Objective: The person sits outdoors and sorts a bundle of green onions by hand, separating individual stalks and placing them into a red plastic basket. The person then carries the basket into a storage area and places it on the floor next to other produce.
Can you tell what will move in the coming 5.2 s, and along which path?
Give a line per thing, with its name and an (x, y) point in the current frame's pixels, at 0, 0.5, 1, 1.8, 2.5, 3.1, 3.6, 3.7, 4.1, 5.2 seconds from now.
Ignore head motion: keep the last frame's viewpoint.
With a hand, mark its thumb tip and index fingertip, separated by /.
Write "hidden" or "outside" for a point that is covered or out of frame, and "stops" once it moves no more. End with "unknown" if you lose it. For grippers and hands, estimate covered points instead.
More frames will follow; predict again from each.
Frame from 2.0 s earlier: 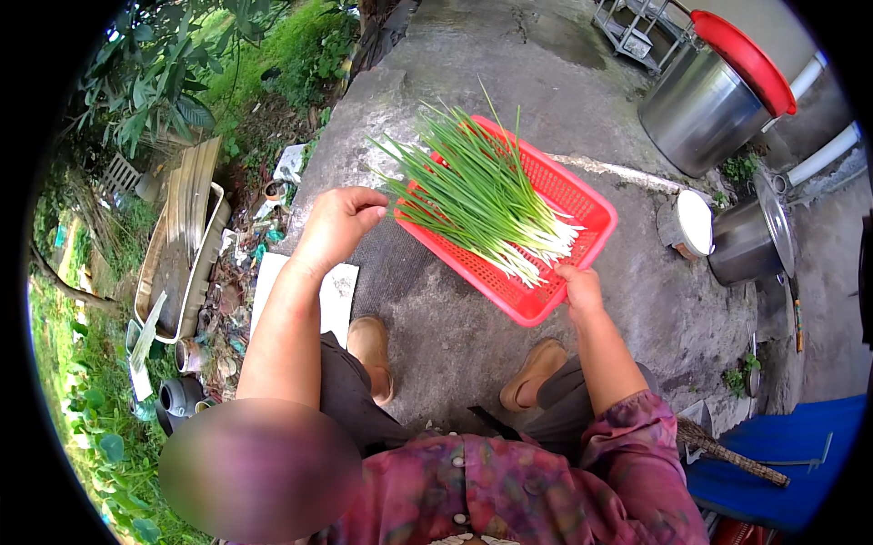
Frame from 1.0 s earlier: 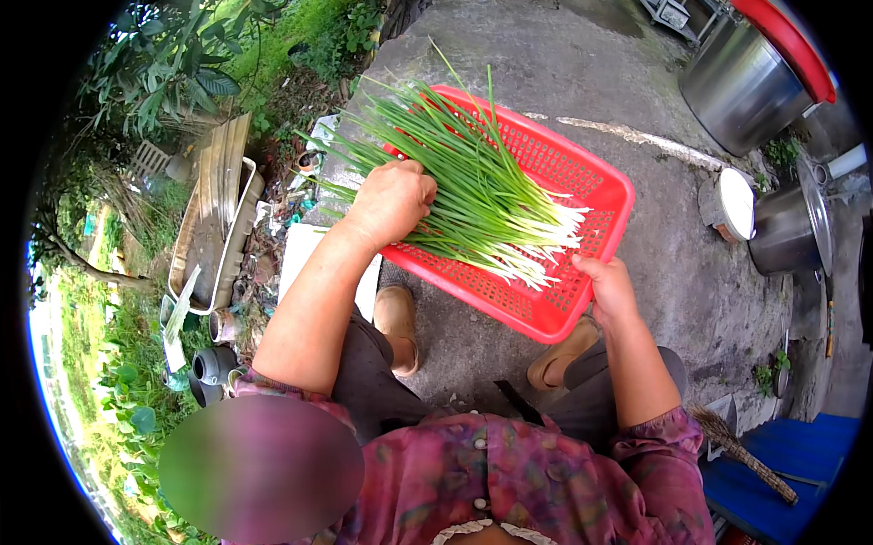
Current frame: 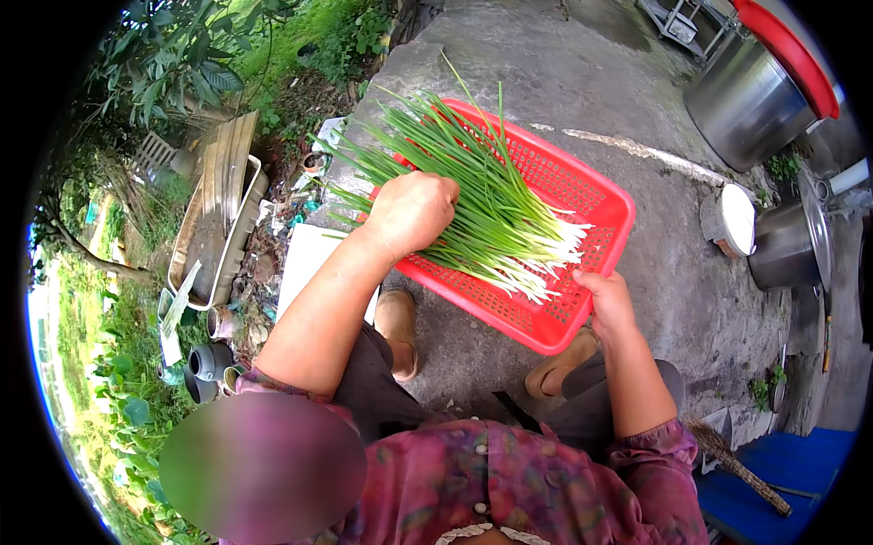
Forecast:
red plastic basket: (507, 226) (508, 219) (513, 219) (519, 220) (510, 214) stops
bunch of green onions: (477, 204) (474, 196) (481, 195) (489, 196) (479, 189) stops
left hand: (441, 204)/(443, 202) (214, 147)/(185, 143) (431, 212)/(430, 207) (433, 212)/(432, 210) (446, 211)/(442, 212) (427, 179)/(437, 171) (226, 190)/(203, 198) (227, 183)/(199, 192) (291, 150)/(290, 143) (316, 143)/(320, 144)

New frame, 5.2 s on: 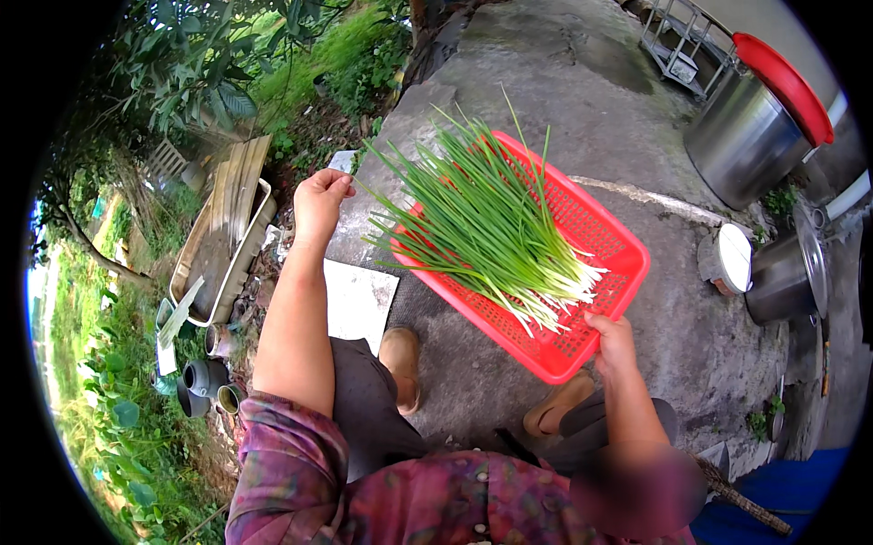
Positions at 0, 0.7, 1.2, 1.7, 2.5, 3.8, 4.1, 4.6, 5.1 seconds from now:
red plastic basket: (525, 255) (521, 261) (522, 261) (522, 263) (523, 259) (601, 185) (662, 263) (806, 401) (811, 425)
bunch of green onions: (491, 229) (489, 237) (489, 238) (487, 240) (489, 232) (587, 167) (646, 242) (806, 376) (818, 402)
left hand: (345, 179)/(348, 180) (406, 200)/(409, 186) (408, 210)/(407, 204) (397, 210)/(400, 212) (241, 185)/(234, 189) (403, 315)/(407, 298) (413, 326)/(398, 316) (681, 219)/(647, 200) (746, 225)/(723, 219)
right hand: (587, 315)/(585, 299) (585, 316)/(582, 299) (586, 316)/(583, 298) (586, 315)/(583, 299) (590, 314)/(587, 298) (638, 221)/(636, 219) (702, 318)/(698, 316) (801, 461)/(795, 460) (793, 489)/(782, 491)

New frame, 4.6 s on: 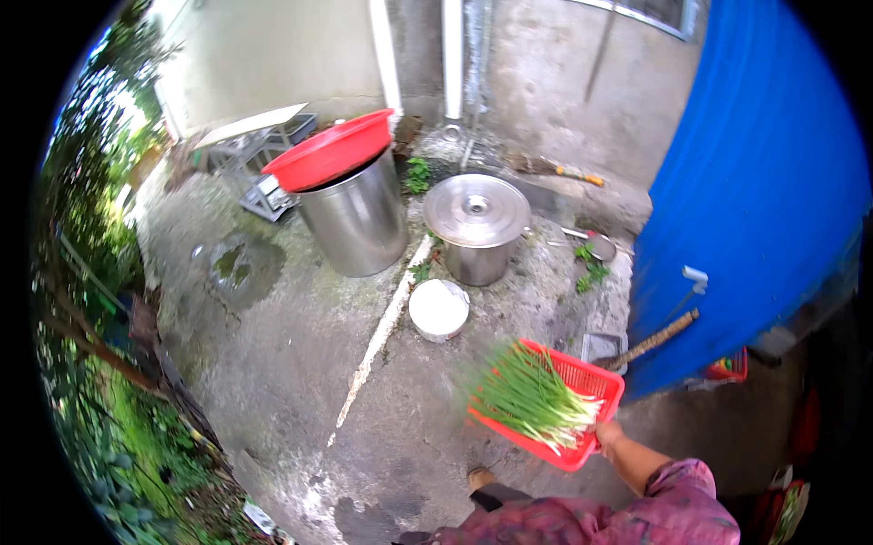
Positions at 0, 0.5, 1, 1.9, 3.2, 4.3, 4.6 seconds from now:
red plastic basket: (548, 405) (566, 414) (632, 464) (750, 450) (815, 383) (824, 317) (830, 312)
bunch of green onions: (532, 398) (556, 398) (633, 444) (752, 431) (812, 373) (819, 314) (826, 311)
left hand: (396, 512)/(382, 505) (408, 467)/(401, 460) (497, 438)/(490, 432) (717, 390)/(710, 400) (809, 355)/(808, 361) (814, 332)/(807, 331) (823, 326)/(817, 318)
right hand: (585, 430)/(585, 422) (588, 459)/(588, 456) (626, 510)/(628, 507) (741, 490)/(743, 487) (818, 418)/(818, 414) (843, 331)/(839, 328) (836, 329)/(830, 327)

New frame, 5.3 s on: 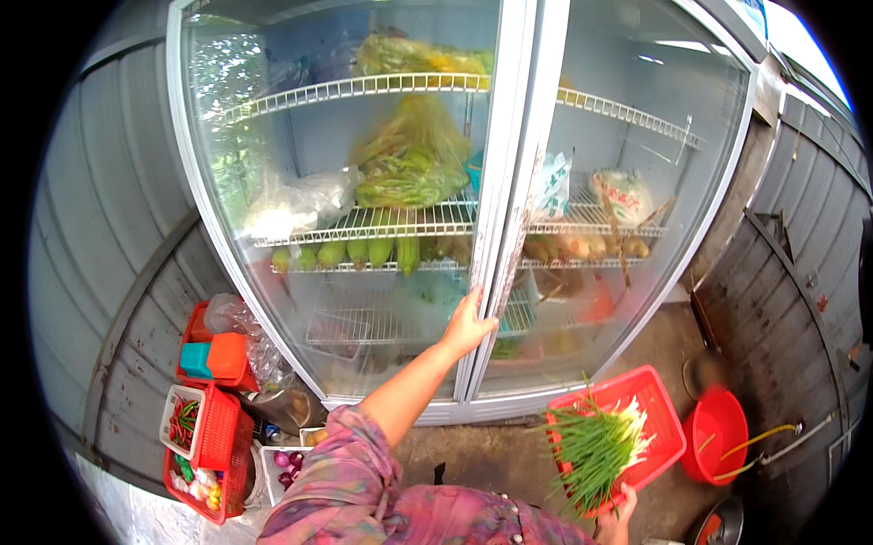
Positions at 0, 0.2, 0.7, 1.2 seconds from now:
red plastic basket: (617, 439) (633, 430) (604, 386) (427, 319)
bunch of green onions: (597, 444) (616, 443) (592, 409) (438, 357)
glass refrigerator door: (362, 211) (363, 212) (341, 250) (138, 351)
left hand: (494, 322)/(478, 290) (496, 298)/(481, 284) (472, 384)/(464, 373) outside/(260, 532)
right hand: (624, 487)/(617, 472) (646, 475)/(635, 469) (652, 422)/(634, 409) (531, 323)/(499, 318)

